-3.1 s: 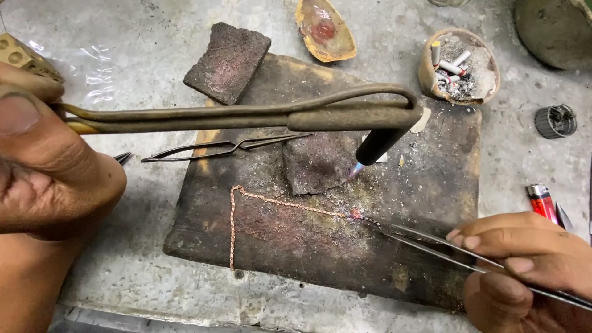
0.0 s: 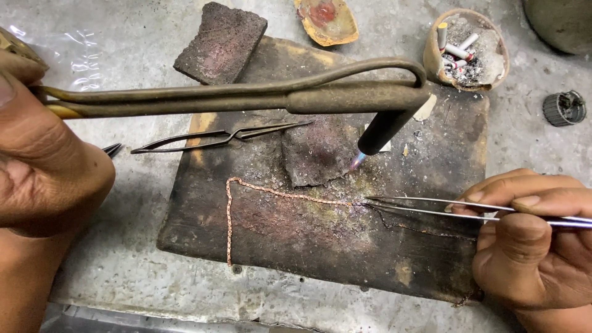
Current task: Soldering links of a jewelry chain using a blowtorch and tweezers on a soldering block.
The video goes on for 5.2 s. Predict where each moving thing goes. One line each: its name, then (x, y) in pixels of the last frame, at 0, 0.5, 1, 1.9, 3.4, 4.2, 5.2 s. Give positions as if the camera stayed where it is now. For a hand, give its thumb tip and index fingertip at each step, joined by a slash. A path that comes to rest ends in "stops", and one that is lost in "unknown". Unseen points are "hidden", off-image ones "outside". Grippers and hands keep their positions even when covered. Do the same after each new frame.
brass blowtorch: hidden hidden (194, 113) (206, 126) (207, 124) (212, 126) (213, 127)
long steel tweezers: (486, 212) (489, 205) (479, 117) (451, 127) stops
right hand: (528, 219)/(530, 209) (548, 213)/(547, 198) (506, 110)/(511, 99) (459, 125)/(466, 114) stops

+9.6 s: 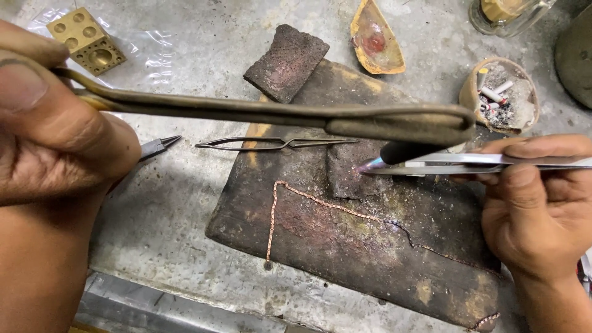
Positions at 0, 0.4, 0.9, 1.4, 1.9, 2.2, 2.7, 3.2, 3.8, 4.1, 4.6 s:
brass blowtorch: (278, 115) (295, 116) (318, 129) (316, 137) (315, 138) (314, 137) (314, 138) (314, 137) (315, 137) (314, 138) (308, 123)
long steel tweezers: (486, 164) (530, 180) (536, 190) (525, 192) (520, 193) (521, 193) (522, 193) (526, 196) (534, 226) (519, 240) (539, 211)
left hand: (48, 56)/(75, 54) (73, 63)/(110, 65) (130, 82)/(143, 68) (136, 94)/(142, 77) (130, 97)/(141, 79) (132, 97)/(141, 79) (132, 97)/(143, 79) (132, 97)/(144, 80) (154, 94)/(154, 91) (155, 94)/(156, 91) (123, 81)/(136, 72)
right hand: (523, 169)/(525, 154) (583, 187)/(586, 169) (551, 189)/(577, 177) (535, 195)/(564, 185) (531, 197)/(562, 187) (529, 197)/(564, 188) (533, 197)/(565, 190) (535, 201)/(569, 194) (536, 230)/(570, 240) (526, 247)/(559, 267) (567, 212)/(580, 203)

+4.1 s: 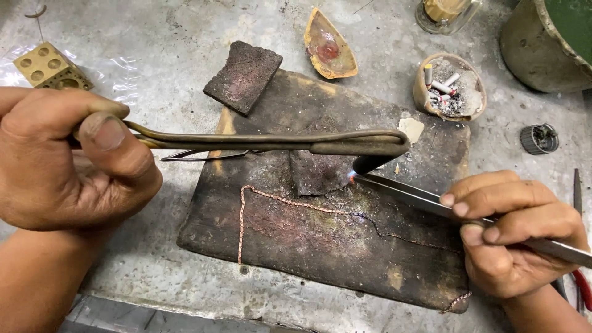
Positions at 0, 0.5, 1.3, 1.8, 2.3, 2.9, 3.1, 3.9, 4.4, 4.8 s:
brass blowtorch: (273, 142) (262, 128) (270, 152) (267, 144) (268, 147) (273, 166) (271, 168) (265, 155) (268, 141) (268, 144)
long steel tweezers: (467, 216) (480, 187) (464, 160) (461, 161) (469, 165) (467, 165) (467, 165) (478, 148) (469, 162) (467, 162)
left hand: (111, 113)/(114, 111) (73, 103)/(90, 95) (82, 126)/(93, 109) (71, 123)/(92, 109) (82, 124)/(97, 109) (131, 145)/(123, 131) (133, 149)/(123, 134) (86, 137)/(89, 116) (63, 120)/(81, 105) (69, 122)/(86, 108)
right hand: (473, 222)/(502, 237) (500, 185)/(513, 176) (489, 143)/(484, 157) (486, 146)/(483, 157) (489, 150)/(490, 162) (495, 148)/(490, 163) (495, 148)/(488, 162) (500, 144)/(510, 140) (487, 153)/(496, 154) (484, 153)/(494, 153)

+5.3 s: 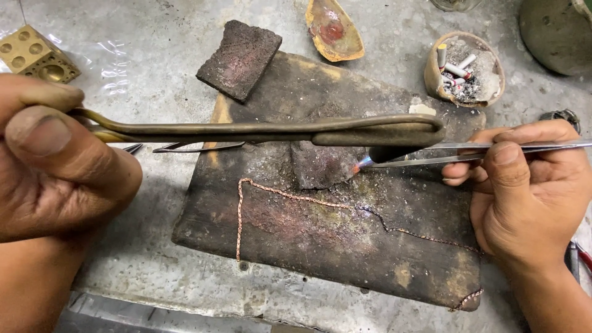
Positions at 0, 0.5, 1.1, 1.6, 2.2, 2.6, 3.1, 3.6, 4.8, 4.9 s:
brass blowtorch: (265, 132) (262, 131) (260, 129) (257, 127) (254, 127) (254, 128) (254, 129) (282, 168) (287, 178) (286, 177)
long steel tweezers: (486, 152) (485, 152) (486, 152) (491, 152) (522, 166) (521, 167) (523, 167) (510, 170) (499, 170) (500, 169)
right hand: (505, 141)/(515, 141) (504, 143)/(517, 142) (503, 144)/(515, 141) (510, 143)/(521, 142) (528, 156)/(548, 157) (526, 158)/(547, 156) (526, 157)/(546, 156) (519, 149)/(525, 158) (526, 156)/(532, 156) (534, 154)/(536, 156)

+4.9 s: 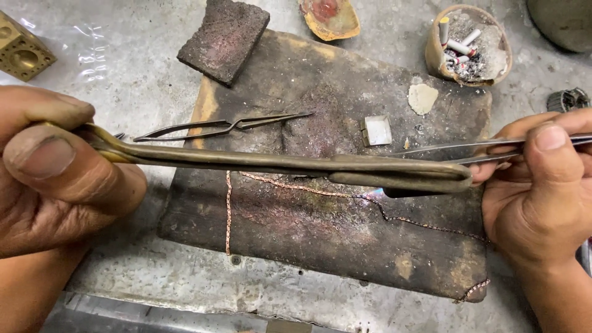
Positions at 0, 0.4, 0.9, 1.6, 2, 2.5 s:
brass blowtorch: (278, 164) (263, 132) (250, 118) (257, 119) (268, 149) (282, 178)
long steel tweezers: (509, 149) (513, 146) (531, 143) (530, 143) (509, 149) (500, 148)
left hand: (53, 119)/(65, 108) (16, 94)/(57, 116) outside/(42, 87) outside/(49, 99) (23, 108)/(55, 115) (69, 135)/(86, 122)
right hand: (547, 131)/(549, 134) (566, 133)/(558, 138) (541, 126)/(555, 134) (548, 129)/(562, 134) (516, 126)/(524, 141) (507, 126)/(514, 141)

